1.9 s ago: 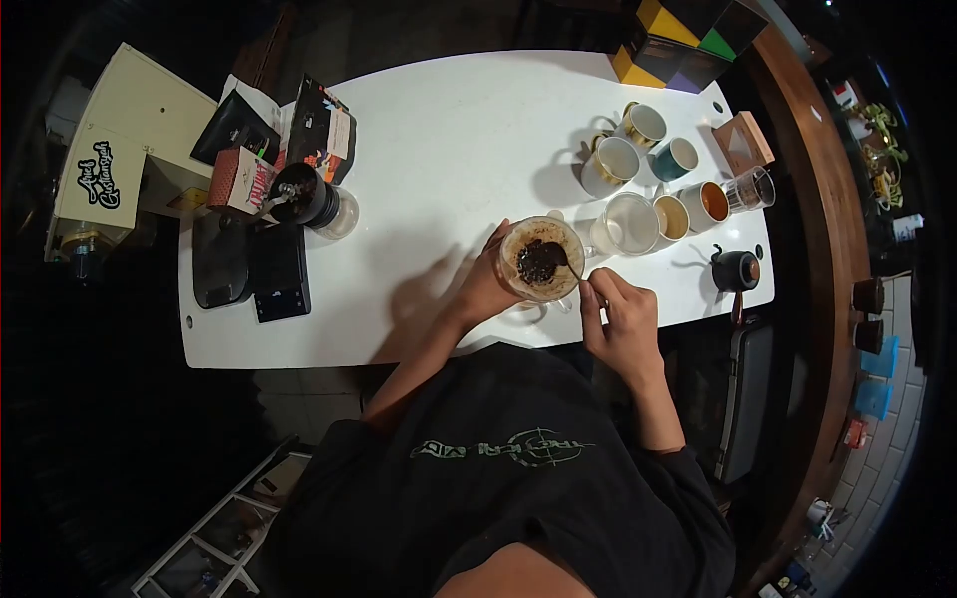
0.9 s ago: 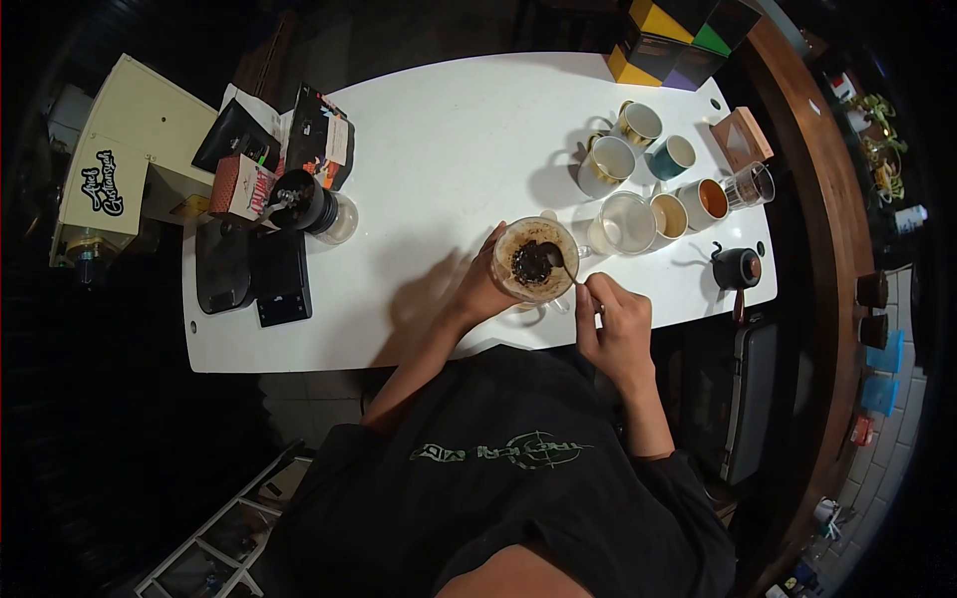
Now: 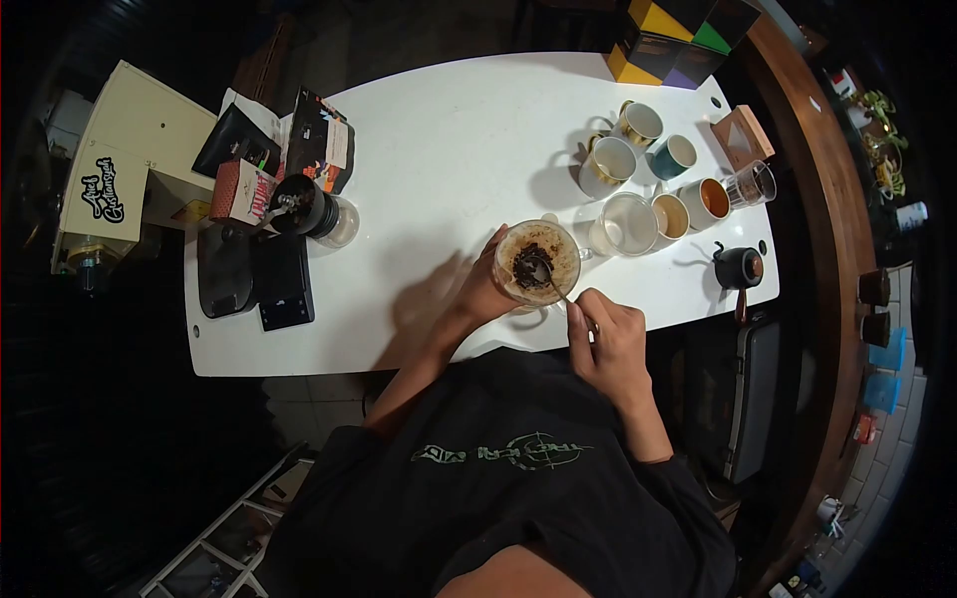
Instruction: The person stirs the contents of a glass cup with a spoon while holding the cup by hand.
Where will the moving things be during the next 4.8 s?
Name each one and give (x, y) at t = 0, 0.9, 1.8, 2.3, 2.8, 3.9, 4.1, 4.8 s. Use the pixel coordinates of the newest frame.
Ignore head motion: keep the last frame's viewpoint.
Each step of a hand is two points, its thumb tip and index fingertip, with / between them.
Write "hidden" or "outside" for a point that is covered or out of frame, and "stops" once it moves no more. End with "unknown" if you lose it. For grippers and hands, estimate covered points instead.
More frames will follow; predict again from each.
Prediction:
metal spoon: (556, 289) (556, 290) (552, 287) (557, 279) (561, 266) (558, 273) (557, 277) (566, 282)
right hand: (566, 308)/(579, 318) (564, 309)/(577, 317) (557, 298)/(571, 304) (564, 291)/(579, 297) (567, 280)/(582, 280) (578, 288)/(575, 277) (580, 294)/(579, 280) (582, 289)/(588, 286)

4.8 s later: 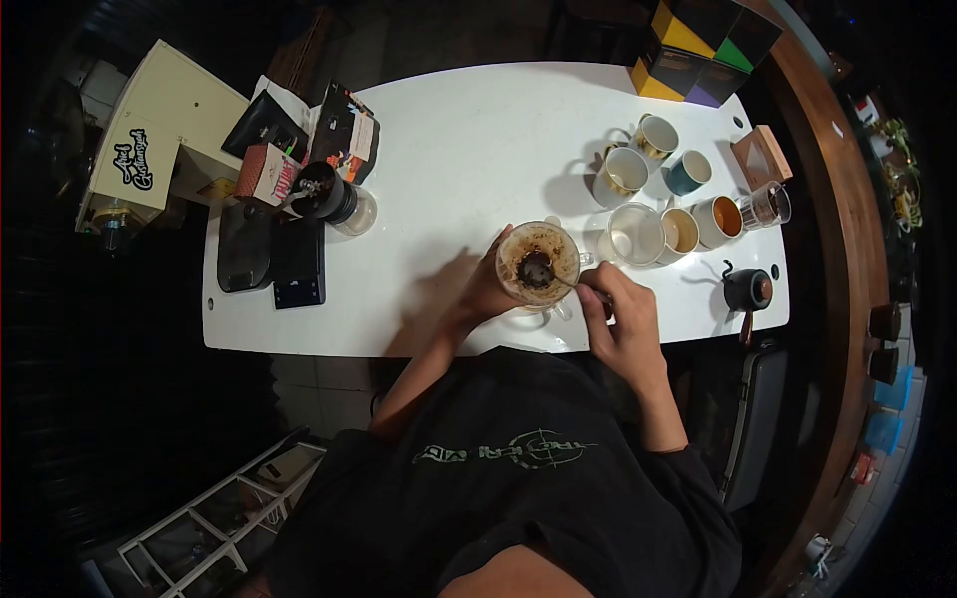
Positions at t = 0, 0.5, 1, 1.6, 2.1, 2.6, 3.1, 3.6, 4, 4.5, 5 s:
metal spoon: (561, 281) (565, 270) (562, 283) (560, 280) (556, 277) (568, 268) (555, 288) (545, 271) (562, 282) (550, 275) (536, 275)
right hand: (576, 289)/(582, 287) (575, 282)/(580, 280) (576, 294)/(581, 292) (570, 297)/(581, 298) (565, 294)/(572, 294) (578, 288)/(585, 288) (559, 307)/(568, 309) (551, 283)/(561, 282) (570, 292)/(584, 287) (565, 288)/(576, 283) (546, 284)/(557, 282)

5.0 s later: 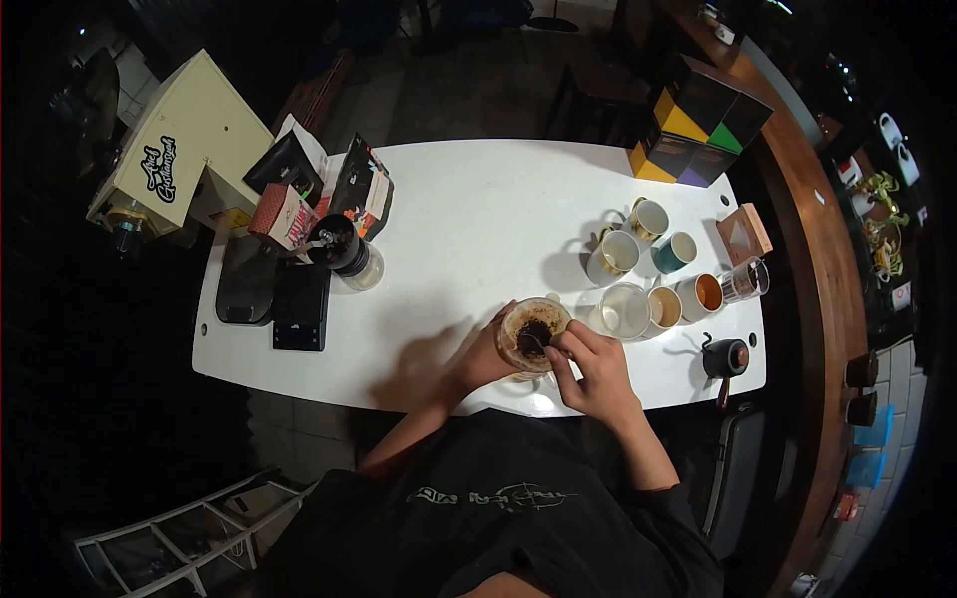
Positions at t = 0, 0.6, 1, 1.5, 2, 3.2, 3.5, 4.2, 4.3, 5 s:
metal spoon: (538, 345) (558, 336) (561, 346) (556, 335) (567, 330) (561, 338) (554, 341) stops
right hand: (546, 354)/(557, 353) (565, 347)/(575, 349) (569, 359)/(579, 361) (578, 335)/(581, 340) (580, 336)/(584, 341) (575, 347)/(580, 350) (567, 347)/(572, 350) (561, 350)/(570, 354) (565, 348)/(574, 351) (563, 357)/(571, 358)

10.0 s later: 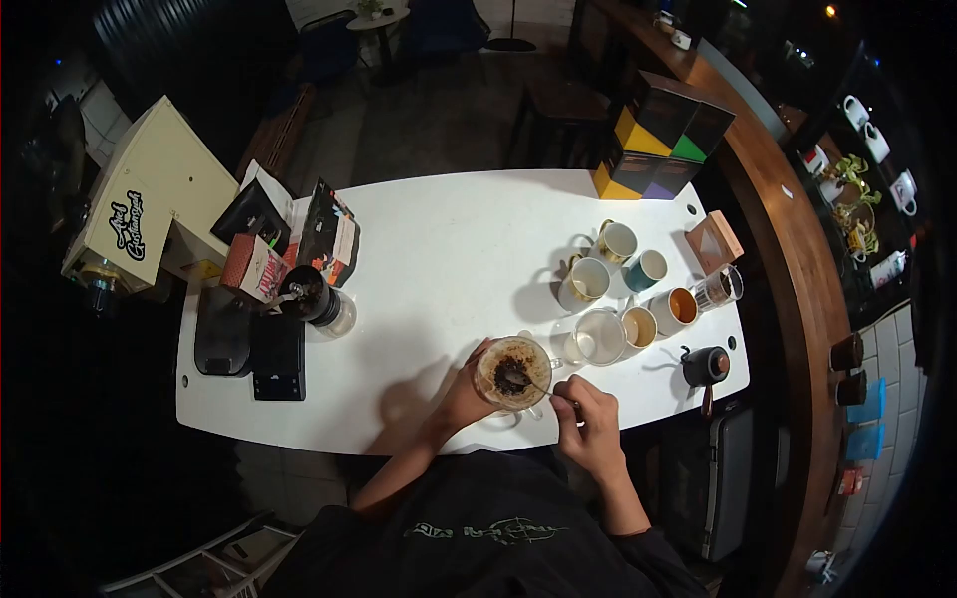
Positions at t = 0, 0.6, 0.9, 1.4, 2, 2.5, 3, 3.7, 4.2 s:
right hand: (552, 398)/(555, 397) (550, 390)/(553, 389) (547, 395)/(550, 394) (548, 389)/(551, 389) (552, 376)/(558, 377) (557, 374)/(562, 366) (561, 377)/(567, 373) (556, 391)/(559, 389) (557, 391)/(558, 386)

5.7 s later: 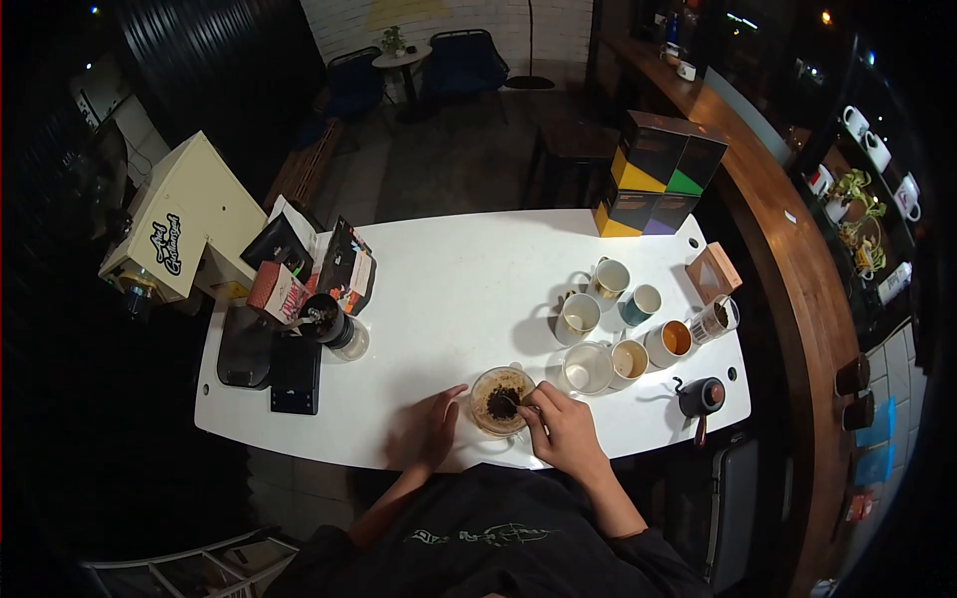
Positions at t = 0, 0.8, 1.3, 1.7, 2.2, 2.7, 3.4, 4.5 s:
left hand: (461, 407)/(464, 391) (484, 425)/(469, 385) (499, 435)/(481, 393) (497, 432)/(481, 393) (497, 433)/(480, 393) (497, 434)/(479, 394) (497, 433)/(478, 394) (502, 441)/(482, 391)

